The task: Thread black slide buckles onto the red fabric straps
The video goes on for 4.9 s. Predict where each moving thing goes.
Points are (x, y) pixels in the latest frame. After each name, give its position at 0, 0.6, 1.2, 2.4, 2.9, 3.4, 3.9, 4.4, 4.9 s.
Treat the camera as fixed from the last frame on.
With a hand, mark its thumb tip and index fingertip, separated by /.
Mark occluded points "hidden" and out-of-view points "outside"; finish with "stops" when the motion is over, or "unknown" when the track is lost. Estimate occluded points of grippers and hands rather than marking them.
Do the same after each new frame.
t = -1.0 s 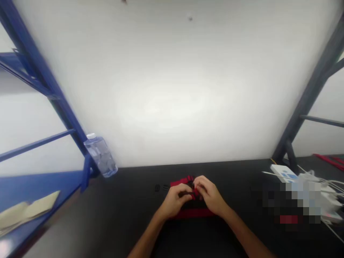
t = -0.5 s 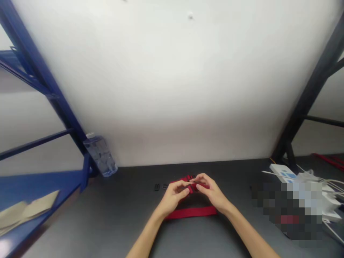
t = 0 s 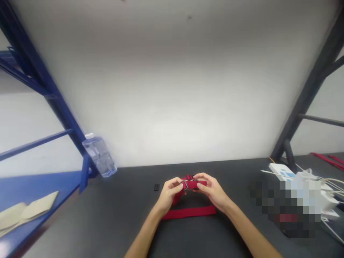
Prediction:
red fabric strap: (186, 185) (184, 185) (180, 182) (187, 189) (189, 184) (191, 183) (190, 192) (190, 193) (191, 190)
black slide buckle: hidden (198, 183) (201, 180) (208, 177) hidden hidden hidden (211, 183) (211, 183)
black slide buckle: (185, 185) (182, 185) (176, 183) (185, 189) (190, 183) (179, 176) (162, 179) (163, 182) (163, 182)
left hand: (184, 184)/(184, 188) (181, 184)/(180, 187) (176, 183)/(175, 185) (184, 189)/(183, 191) (191, 191)/(190, 181) (179, 178)/(179, 173) (162, 182)/(162, 176) (165, 185)/(167, 176) (186, 196)/(188, 188)
right hand: (198, 185)/(196, 179) (198, 185)/(200, 179) (203, 183)/(202, 177) (208, 179)/(205, 176) (196, 183)/(200, 192) (198, 183)/(202, 191) (197, 187)/(203, 194) stops

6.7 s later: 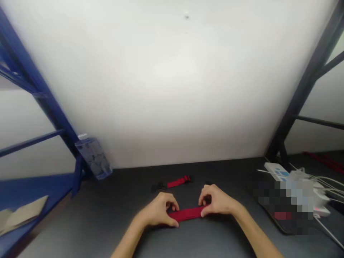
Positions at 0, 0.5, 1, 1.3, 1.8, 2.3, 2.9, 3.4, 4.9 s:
red fabric strap: (178, 181) (178, 181) (178, 181) (178, 181) (183, 182) (184, 184) (184, 188) (185, 189) (182, 190)
black slide buckle: (186, 179) (186, 179) (186, 179) (187, 179) (188, 180) (187, 184) (186, 187) stops
left hand: (178, 228)/(178, 213) (175, 223)/(178, 214) (180, 209)/(178, 205) (178, 200)/(175, 202) (180, 183)/(180, 189) (181, 183)/(179, 189) (184, 185)/(180, 192) (186, 189)/(184, 194) (185, 194)/(183, 189)
right hand: (202, 218)/(201, 208) (204, 222)/(203, 211) (196, 188)/(195, 189) (189, 183)/(184, 175) (192, 183)/(186, 177) (190, 190)/(184, 181) (187, 193)/(183, 185) (187, 193)/(183, 186) (188, 191)/(189, 189)

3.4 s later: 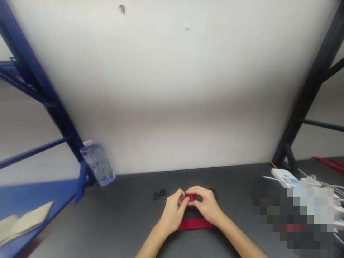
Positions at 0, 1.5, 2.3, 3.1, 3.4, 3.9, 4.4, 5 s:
right hand: (191, 202)/(186, 195) (191, 200)/(193, 197) (189, 201)/(190, 198) (191, 196)/(192, 195) (192, 196)/(192, 195) (190, 199)/(189, 198) (193, 197)/(189, 199) (191, 198)/(192, 194)

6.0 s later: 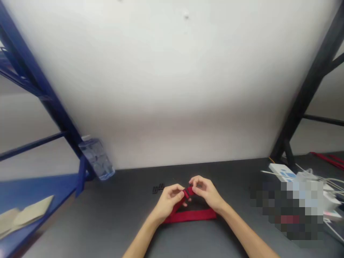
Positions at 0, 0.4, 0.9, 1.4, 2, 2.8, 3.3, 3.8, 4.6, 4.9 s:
red fabric strap: (184, 195) (183, 193) (179, 189) (178, 185) (174, 188) (174, 189) (183, 197) (185, 194) (191, 185) (196, 190)
black slide buckle: hidden hidden (194, 187) (199, 176) (213, 176) (212, 177) (210, 180) stops
black slide buckle: (186, 193) (184, 191) (179, 189) (175, 186) (175, 187) (178, 187) (183, 196) (187, 193) (175, 183) (159, 173)
left hand: (186, 193)/(187, 196) (183, 190)/(184, 194) (177, 187)/(177, 193) (173, 184)/(174, 190) (173, 184)/(173, 190) (175, 185)/(176, 191) (184, 195)/(185, 197) (189, 202)/(188, 190) (177, 188)/(176, 182) (161, 177)/(158, 172)
right hand: (192, 188)/(195, 190) (197, 181)/(193, 181) (195, 186)/(194, 181) (202, 176)/(201, 171) (211, 178)/(211, 174) (211, 175)/(208, 174) (190, 192)/(189, 194) (191, 189)/(196, 194) (199, 181)/(205, 186) (197, 184)/(204, 188)

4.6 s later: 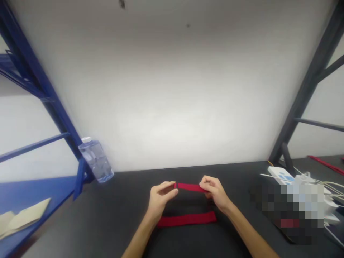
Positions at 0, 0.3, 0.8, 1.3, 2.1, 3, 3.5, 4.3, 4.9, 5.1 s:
red fabric strap: (191, 188) (197, 193) (191, 198) (190, 199) (188, 202) (189, 220) (190, 221) (191, 221) (191, 221) (189, 208)
stack of red fabric straps: (187, 220) (187, 220) (187, 220) (187, 220) (187, 220) (187, 220) (187, 220) (190, 223) (191, 223) (189, 209)
black slide buckle: (176, 186) (160, 175) (162, 183) (165, 186) hidden (169, 186) stops
left hand: (178, 190)/(177, 185) (162, 180)/(159, 174) (166, 187)/(166, 182) (167, 188)/(167, 183) (185, 201)/(185, 204) (180, 221)/(177, 219) (180, 225)/(177, 221) (183, 231)/(179, 223) (180, 226)/(180, 221) (180, 211)/(180, 209)
right hand: (200, 184)/(206, 189) (198, 186)/(204, 191) (195, 190)/(201, 195) (193, 191)/(200, 197) (193, 192)/(200, 197) (202, 219)/(205, 216) (203, 223)/(206, 215) (208, 227)/(205, 216) (208, 223)/(205, 219) (205, 213)/(202, 211)

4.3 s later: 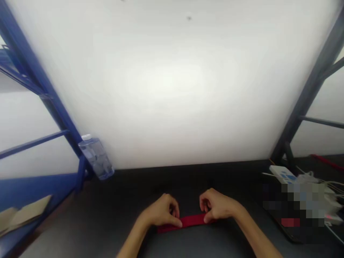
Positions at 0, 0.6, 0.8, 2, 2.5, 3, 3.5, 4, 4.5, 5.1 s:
red fabric strap: (190, 219) (191, 219) (189, 206) (190, 208) (188, 217) (189, 225) (193, 225) (193, 225) (193, 223) (186, 204)
stack of red fabric straps: (189, 221) (191, 221) (189, 208) (190, 210) (187, 219) (188, 228) (192, 225) stops
black slide buckle: hidden hidden hidden hidden hidden (212, 195) (212, 195) (212, 195) (210, 198) (205, 196)
left hand: (183, 229)/(179, 221) (180, 224)/(179, 219) (179, 209)/(180, 207) (184, 209)/(184, 208) (183, 218)/(182, 216) (183, 229)/(183, 223) (194, 238)/(191, 220) (194, 241)/(192, 224) (193, 236)/(192, 223) (182, 211)/(181, 206)
right hand: (208, 226)/(205, 214) (208, 222)/(205, 217) (205, 211)/(202, 209) (200, 209)/(200, 208) (200, 221)/(200, 216) (202, 230)/(202, 221) (210, 185)/(211, 187) (215, 200)/(215, 200) (213, 200)/(214, 201) (205, 201)/(206, 196)

